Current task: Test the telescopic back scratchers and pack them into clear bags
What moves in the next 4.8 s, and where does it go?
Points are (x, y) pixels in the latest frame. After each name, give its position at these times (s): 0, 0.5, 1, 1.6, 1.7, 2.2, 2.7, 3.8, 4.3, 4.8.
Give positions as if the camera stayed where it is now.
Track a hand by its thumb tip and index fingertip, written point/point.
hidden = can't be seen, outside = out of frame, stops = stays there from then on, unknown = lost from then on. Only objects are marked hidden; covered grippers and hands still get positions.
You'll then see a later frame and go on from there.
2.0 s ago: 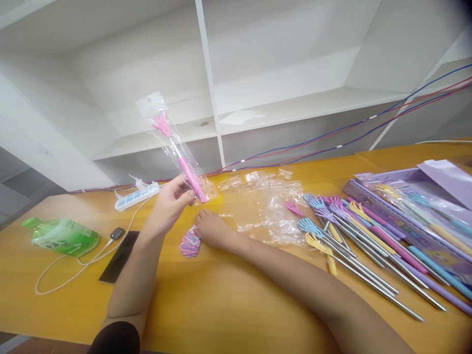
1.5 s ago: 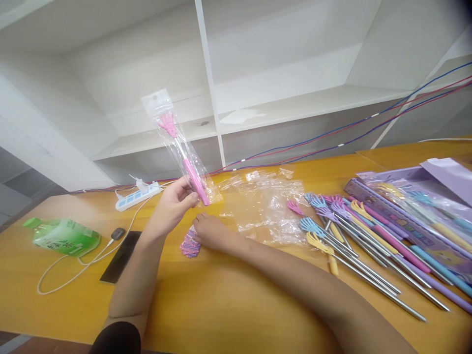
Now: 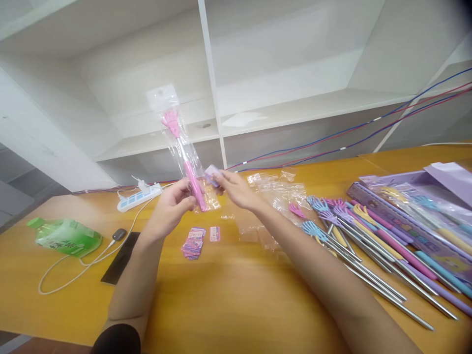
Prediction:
pink back scratcher in clear bag: (183, 152) (218, 176) (209, 201) (201, 202) (201, 204) (198, 211) (200, 213) (204, 217) stops
purple printed label card: (213, 176) (233, 151) (203, 175) (207, 167) (204, 176) (206, 173) (211, 167) (217, 156) (220, 155) (224, 153)
left hand: (198, 199)/(203, 193) (215, 216)/(217, 220) (213, 185)/(215, 193) (210, 184)/(209, 170) (203, 179)/(210, 176) (206, 184)/(202, 160) (209, 187)/(207, 160) (215, 198)/(213, 164) (211, 198)/(215, 164) (214, 190)/(222, 170)
right hand: (212, 175)/(209, 184) (237, 153)/(223, 157) (208, 175)/(213, 190) (221, 172)/(204, 168) (217, 177)/(202, 173) (217, 174)/(208, 168) (226, 170)/(218, 165) (231, 164)/(225, 164) (229, 161)/(229, 162) (229, 157)/(233, 157)

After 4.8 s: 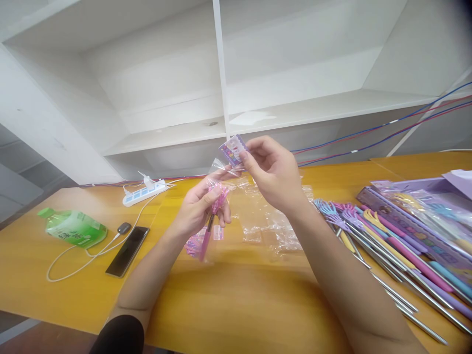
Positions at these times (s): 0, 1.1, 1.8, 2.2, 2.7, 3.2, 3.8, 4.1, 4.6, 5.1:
pink back scratcher in clear bag: (212, 216) (215, 218) (218, 220) (218, 220) (224, 219) stops
purple printed label card: (234, 150) (231, 158) (230, 173) (232, 172) (234, 175) (229, 183) (220, 184) (219, 182) (222, 189) (223, 192)
left hand: (223, 188)/(230, 168) (223, 190)/(228, 169) (226, 191)/(233, 177) (223, 188)/(235, 177) (228, 185)/(237, 182) (217, 179)/(219, 187) (212, 181)/(217, 187) (211, 179)/(213, 187) (214, 181)/(211, 191) (214, 182)/(212, 194)
right hand: (239, 155)/(242, 155) (243, 159)/(236, 155) (237, 176)/(242, 172) (240, 174)/(236, 170) (240, 176)/(235, 174) (235, 181)/(231, 178) (229, 179)/(230, 181) (228, 176)/(230, 180) (236, 183)/(233, 187) (239, 185)/(233, 188)

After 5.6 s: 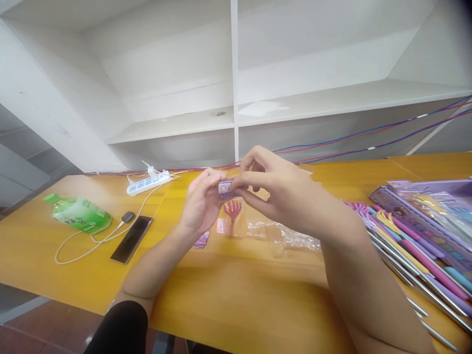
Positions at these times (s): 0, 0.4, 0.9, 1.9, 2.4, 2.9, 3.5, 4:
purple printed label card: (228, 188) (225, 191) (226, 195) (232, 184) (233, 182) (237, 186) (240, 191) (235, 194)
left hand: (221, 174)/(218, 185) (221, 174)/(219, 185) (222, 177)/(221, 188) (241, 187)/(240, 191) (242, 191)/(241, 187) (239, 188)/(237, 197) (236, 196)/(234, 207) (228, 201)/(221, 214)
right hand: (240, 188)/(233, 190) (237, 192)/(227, 191) (235, 197)/(234, 199) (239, 190)/(240, 195) (241, 188)/(242, 196) (238, 191)/(241, 185) (246, 194)/(245, 197) (231, 230)/(230, 224)

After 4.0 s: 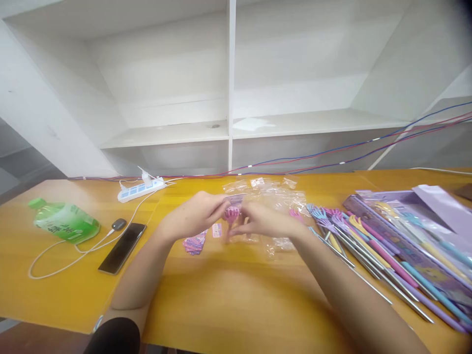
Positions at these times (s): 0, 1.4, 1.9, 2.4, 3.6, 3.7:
pink back scratcher in clear bag: (231, 218) hidden (438, 237) stops
right hand: (230, 233)/(228, 228) (390, 240)/(395, 240) (378, 246)/(390, 256) (361, 225)/(368, 237) (364, 223)/(363, 221) (366, 223)/(364, 220)

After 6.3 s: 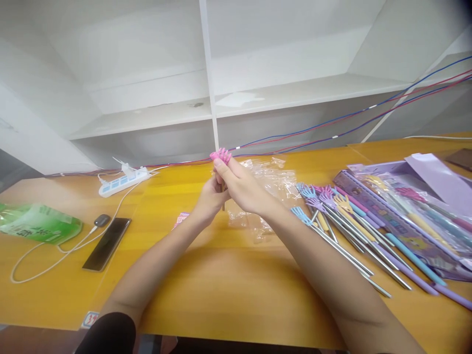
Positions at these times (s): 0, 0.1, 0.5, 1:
pink claw with telescopic metal rod: (222, 171) (223, 171) (232, 161) (248, 144)
pink handle grip: (215, 157) (213, 159) (202, 171) (207, 173)
left hand: (242, 188)/(226, 185) (242, 189)/(225, 186) (226, 172)/(222, 184) (219, 175)/(221, 174)

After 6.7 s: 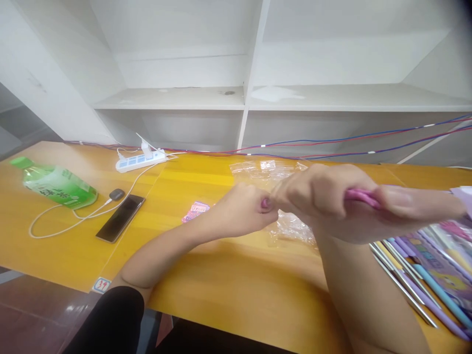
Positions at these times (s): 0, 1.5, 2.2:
pink claw with telescopic metal rod: (328, 198) (270, 146) (297, 126)
pink handle grip: (265, 204) (205, 150) (177, 131)
left hand: (273, 211)/(256, 215) (235, 151)/(238, 153) (208, 134)/(214, 133)
right hand: (383, 192)/(345, 211) (293, 146)/(281, 149) (345, 122)/(342, 125)

